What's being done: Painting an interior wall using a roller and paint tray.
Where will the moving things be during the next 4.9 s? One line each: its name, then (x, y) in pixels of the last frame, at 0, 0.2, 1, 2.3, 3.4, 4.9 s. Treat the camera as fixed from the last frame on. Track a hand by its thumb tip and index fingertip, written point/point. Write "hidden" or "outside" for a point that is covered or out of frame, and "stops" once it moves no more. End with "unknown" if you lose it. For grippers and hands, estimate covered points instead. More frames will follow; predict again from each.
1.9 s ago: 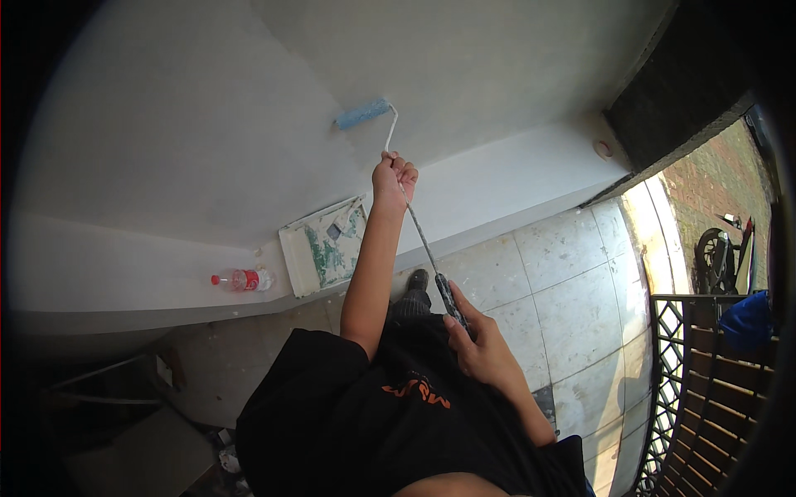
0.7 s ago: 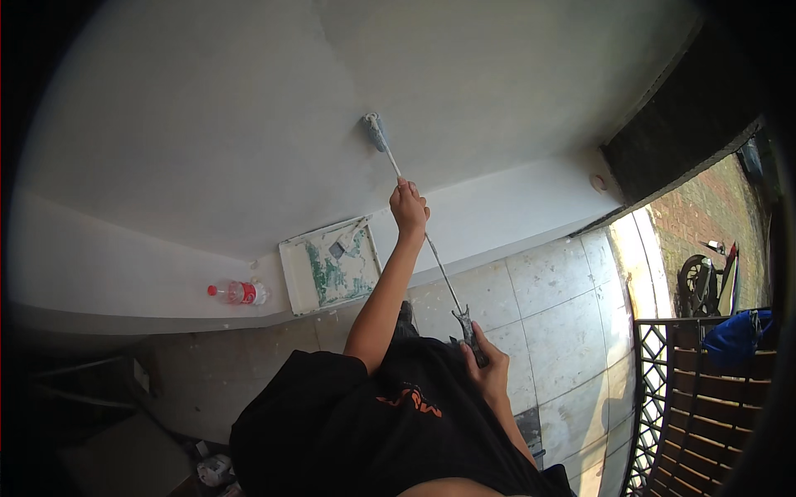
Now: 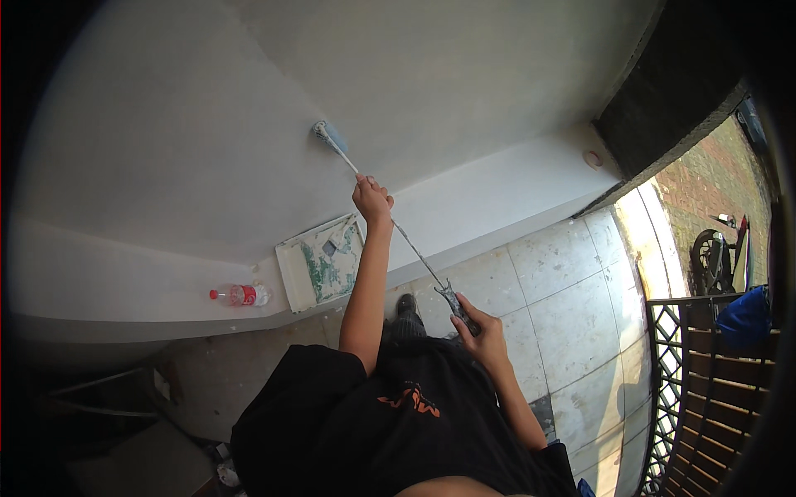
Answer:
long-handled blue paint roller: (388, 216) (389, 218) (397, 209) (387, 200) (401, 214) (378, 170)
left hand: (357, 173)/(372, 183) (356, 172)/(371, 182) (373, 172)/(388, 182) (371, 151)/(385, 159) (389, 174)/(400, 184) (353, 121)/(372, 131)
right hand: (457, 319)/(462, 296) (456, 318)/(461, 294) (464, 318)/(466, 295) (435, 333)/(436, 305) (441, 333)/(445, 309) (436, 316)/(439, 288)

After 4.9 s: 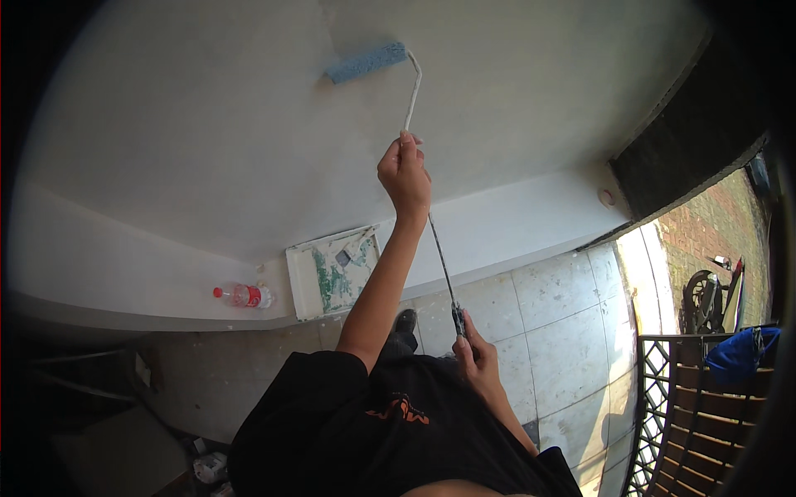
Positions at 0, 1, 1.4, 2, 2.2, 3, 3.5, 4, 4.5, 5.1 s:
long-handled blue paint roller: (423, 190) (423, 217) (414, 167) (428, 197) (424, 203) (421, 226) (422, 227) (429, 213) (424, 251) (422, 212)
left hand: (405, 136)/(422, 149) (411, 166)/(420, 179) (389, 107)/(407, 123) (415, 142)/(430, 158) (412, 148)/(423, 155) (405, 186)/(415, 189) (412, 184)/(419, 187) (416, 167)/(428, 175) (417, 214)/(423, 218) (408, 171)/(420, 178)
right hand: (459, 341)/(464, 313) (452, 338)/(457, 314) (459, 308)/(464, 280) (449, 334)/(459, 308) (440, 336)/(450, 310) (455, 341)/(461, 320) (443, 336)/(446, 317) (446, 323)/(451, 303) (446, 344)/(451, 327) (454, 325)/(458, 304)

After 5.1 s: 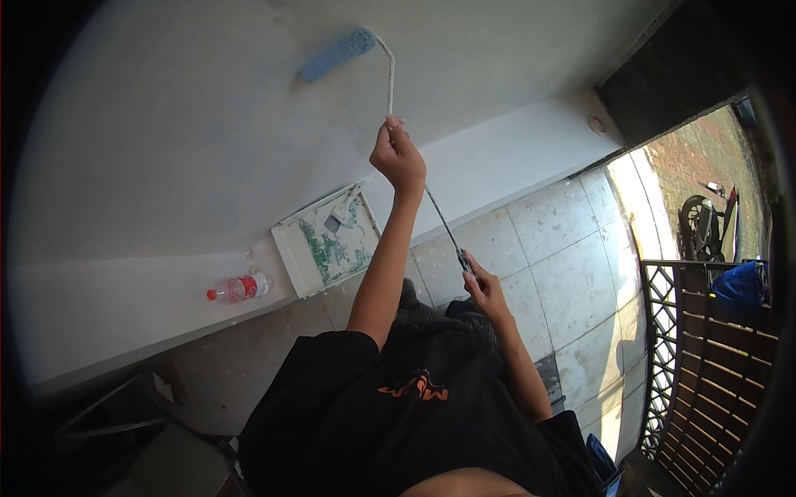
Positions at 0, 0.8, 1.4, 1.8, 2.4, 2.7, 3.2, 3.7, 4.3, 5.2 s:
long-handled blue paint roller: (413, 163) (404, 147) (416, 198) (423, 190) (401, 173) (378, 111) (408, 192) (489, 195) (544, 227) (409, 242)
left hand: (391, 120)/(405, 126) (384, 106)/(401, 113) (400, 161)/(410, 169) (409, 157)/(418, 164) (379, 138)/(395, 144) (349, 71)/(370, 75) (394, 158)/(403, 159) (501, 198)/(508, 199) (563, 226)/(562, 230) (389, 240)/(392, 233)
right hand: (465, 276)/(465, 253) (463, 267)/(463, 244) (460, 293)/(462, 273) (463, 291)/(465, 272) (455, 280)/(457, 258) (446, 234)/(445, 213) (449, 285)/(447, 296) (505, 303)/(507, 308) (537, 326)/(536, 331) (518, 256)/(524, 251)

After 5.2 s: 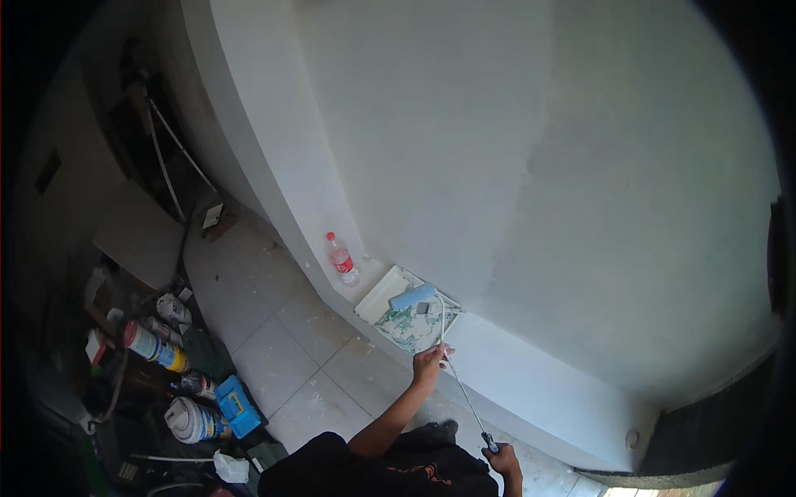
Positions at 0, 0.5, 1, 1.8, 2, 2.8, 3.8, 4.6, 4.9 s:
long-handled blue paint roller: (448, 362) (399, 365) (442, 338) (430, 331) (431, 335) (436, 328) (445, 328) (455, 317) (445, 325)
left hand: (443, 345)/(448, 346) (387, 357)/(393, 354) (415, 326)/(422, 325) (371, 433)/(373, 432) (370, 460)/(374, 456) (385, 475)/(391, 467) (396, 477)/(403, 468) (392, 470)/(394, 466) (375, 471)/(373, 469)
right hand: (484, 450)/(491, 454) (486, 416)/(492, 414) (508, 399)/(515, 403) (468, 357)/(474, 358) (469, 361)/(474, 361) (476, 353)/(478, 353) (495, 352)/(495, 355) (498, 341)/(499, 340) (488, 352)/(490, 350)

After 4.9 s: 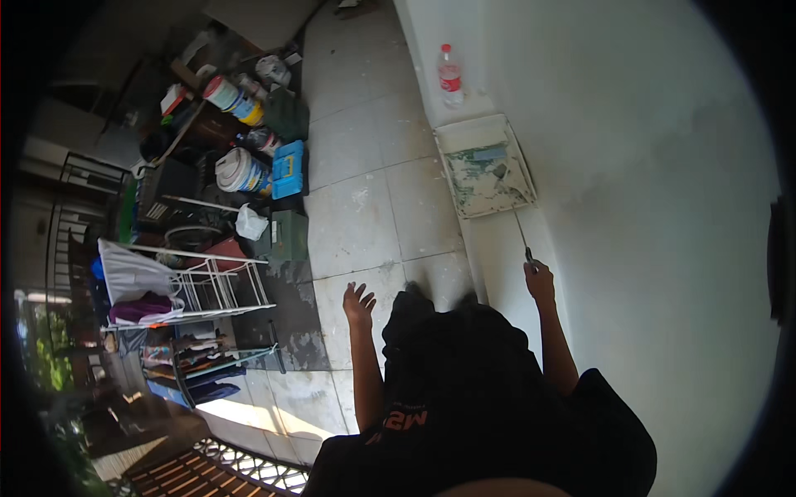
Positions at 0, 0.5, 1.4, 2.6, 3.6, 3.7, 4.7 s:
long-handled blue paint roller: (512, 206) (519, 201) (505, 204) (490, 203) (491, 202) (491, 202) outside
left hand: (349, 285)/(353, 282) (366, 241)/(371, 240) (338, 248)/(345, 247) (329, 232)/(339, 233) (371, 215)/(381, 216) (377, 213)/(386, 214) outside
right hand: (527, 264)/(531, 264) (529, 248)/(534, 250) (515, 258)/(516, 262) (487, 250)/(490, 260) (481, 251)/(477, 265) (479, 255)/(474, 269) outside

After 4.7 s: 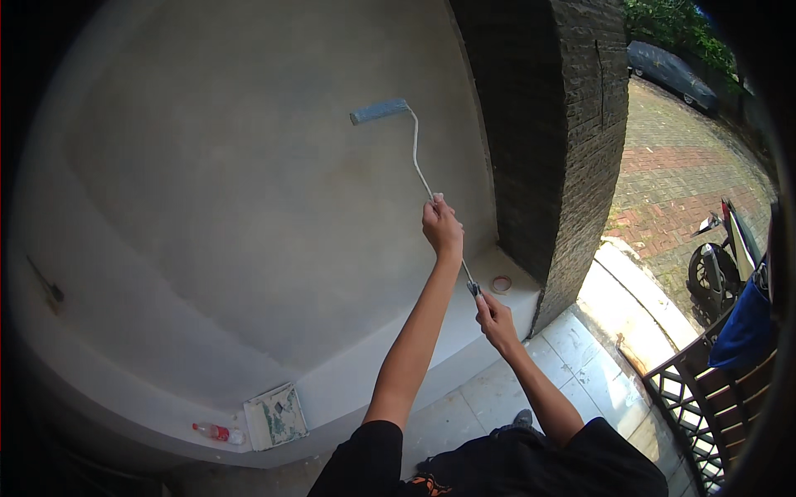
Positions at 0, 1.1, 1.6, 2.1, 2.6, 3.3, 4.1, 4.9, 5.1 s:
long-handled blue paint roller: (430, 196) (433, 212) (453, 155) (473, 235) (466, 127) (480, 177) (499, 215) (512, 254) (514, 236)
left hand: (435, 197)/(443, 199) (437, 213)/(445, 217) (459, 159)/(465, 166) (480, 238)/(484, 246) (475, 134)/(480, 140) (487, 181)/(491, 183) (509, 221)/(510, 219) (519, 258)/(521, 259) (522, 239)/(528, 244)
right hand: (478, 300)/(475, 291) (483, 286)/(481, 282) (499, 244)/(489, 246) (512, 304)/(513, 316) (513, 211)/(513, 228) (526, 243)/(526, 257) (546, 272)/(549, 287) (553, 304)/(560, 323) (554, 303)/(557, 316)

